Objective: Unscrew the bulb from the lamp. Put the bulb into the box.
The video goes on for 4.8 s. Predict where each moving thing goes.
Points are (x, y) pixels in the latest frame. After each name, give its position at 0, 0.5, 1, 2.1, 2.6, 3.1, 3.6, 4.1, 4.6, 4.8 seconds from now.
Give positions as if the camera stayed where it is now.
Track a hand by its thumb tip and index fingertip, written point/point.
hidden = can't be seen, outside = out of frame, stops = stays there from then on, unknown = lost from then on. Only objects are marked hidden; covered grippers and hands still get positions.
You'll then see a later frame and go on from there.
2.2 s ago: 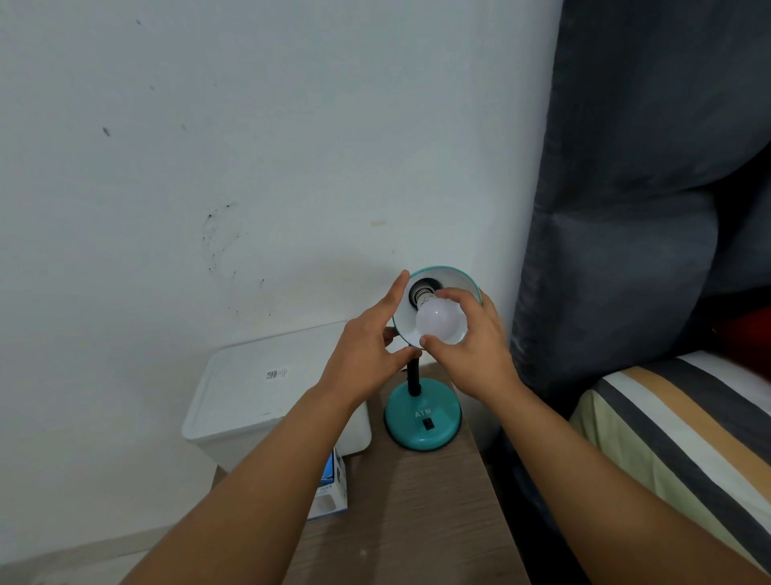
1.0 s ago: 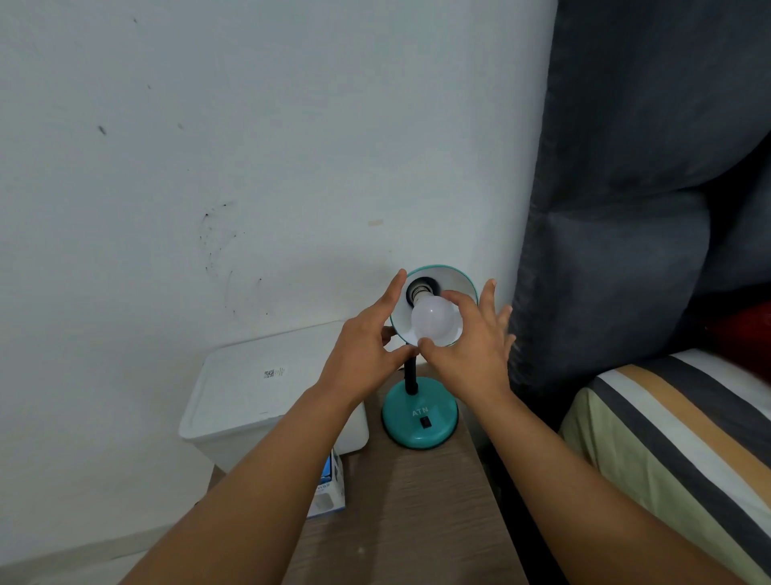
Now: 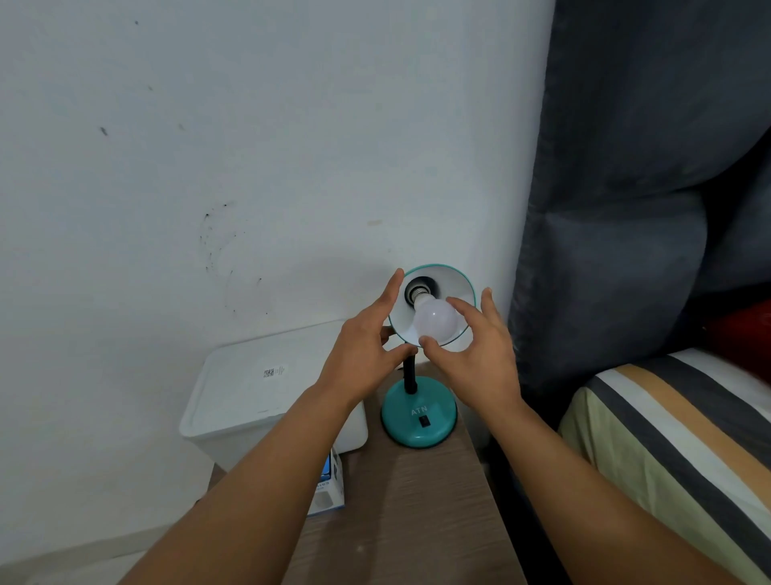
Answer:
white light bulb: (434, 317) (452, 349) (435, 494) (397, 466) stops
blue and white bulb box: (329, 485) (329, 485) (329, 485) (329, 485) (329, 485) (329, 485) (309, 476) stops
left hand: (416, 343)/(399, 268) (413, 366)/(378, 294) (394, 505)/(358, 435) (404, 517)/(384, 469) (399, 523)/(381, 474) (335, 566)/(304, 511) (312, 504)/(289, 464) (313, 508)/(290, 456) (314, 487)/(272, 430) (314, 480)/(284, 422)
right hand: (423, 337)/(448, 294) (441, 370)/(470, 319) (428, 508)/(453, 448) (404, 488)/(419, 446) (409, 498)/(431, 444) (361, 530)/(356, 483) (328, 505)/(319, 461) (323, 516)/(315, 471) (321, 481)/(318, 429) (323, 469)/(326, 423)

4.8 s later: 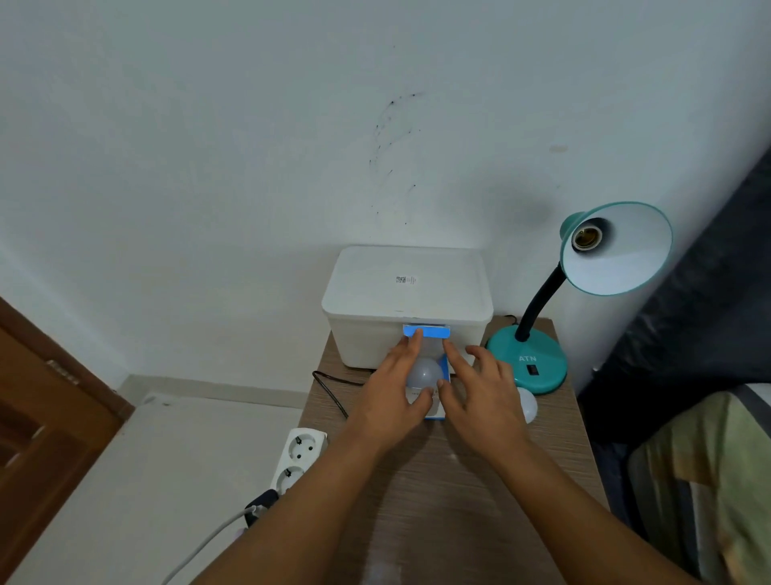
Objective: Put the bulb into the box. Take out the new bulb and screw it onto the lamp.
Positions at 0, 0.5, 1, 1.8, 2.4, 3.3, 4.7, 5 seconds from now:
white light bulb: (424, 373) (424, 373) (425, 372) (444, 353) (511, 367) (545, 394) (649, 259) (629, 258)
blue and white bulb box: (426, 379) (424, 381) (424, 383) (430, 383) (436, 381) (437, 382) (485, 386) (485, 386)
left hand: (432, 385)/(416, 326) (428, 382)/(412, 322) (425, 389)/(413, 324) (427, 388)/(411, 322) (427, 390)/(411, 334) (436, 411)/(440, 369) (590, 291)/(596, 196) (590, 289)/(595, 197)
right hand: (443, 378)/(451, 339) (430, 379)/(439, 350) (414, 378)/(430, 356) (444, 356)/(453, 336) (523, 368)/(511, 360) (558, 392)/(556, 367) (612, 289)/(646, 239) (599, 286)/(628, 238)

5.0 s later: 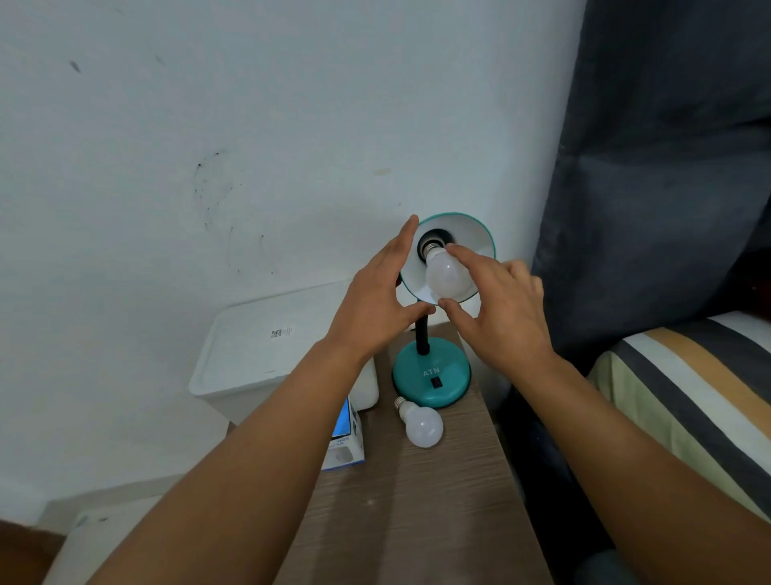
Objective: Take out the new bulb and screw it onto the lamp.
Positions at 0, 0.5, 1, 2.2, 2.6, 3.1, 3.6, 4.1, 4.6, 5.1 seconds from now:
right hand: (443, 300)/(454, 247) (436, 294)/(441, 241) (428, 290)/(448, 237) (422, 286)/(452, 243) (420, 284)/(452, 245) (433, 304)/(447, 238) (434, 296)/(451, 242) (433, 291)/(463, 240) (431, 301)/(450, 235) (433, 292)/(458, 240)

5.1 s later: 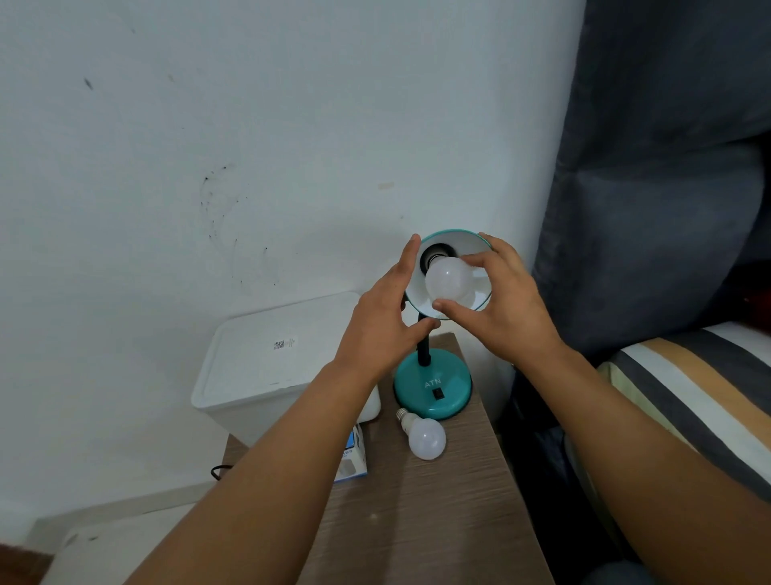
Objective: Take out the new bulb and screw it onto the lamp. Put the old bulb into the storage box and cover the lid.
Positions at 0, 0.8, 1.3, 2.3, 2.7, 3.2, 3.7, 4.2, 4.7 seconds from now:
left hand: (441, 317)/(413, 235) (441, 317)/(411, 236) (440, 318)/(410, 236) (441, 316)/(410, 234) (442, 316)/(411, 233) (413, 340)/(379, 262) (284, 395)/(252, 343) (239, 403)/(188, 367) (242, 406)/(220, 355)
right hand: (437, 304)/(460, 253) (433, 311)/(464, 253) (437, 309)/(455, 256) (432, 308)/(457, 247) (431, 306)/(464, 259) (449, 313)/(470, 262) (346, 391)/(354, 345) (310, 389)/(337, 325) (312, 390)/(341, 325)

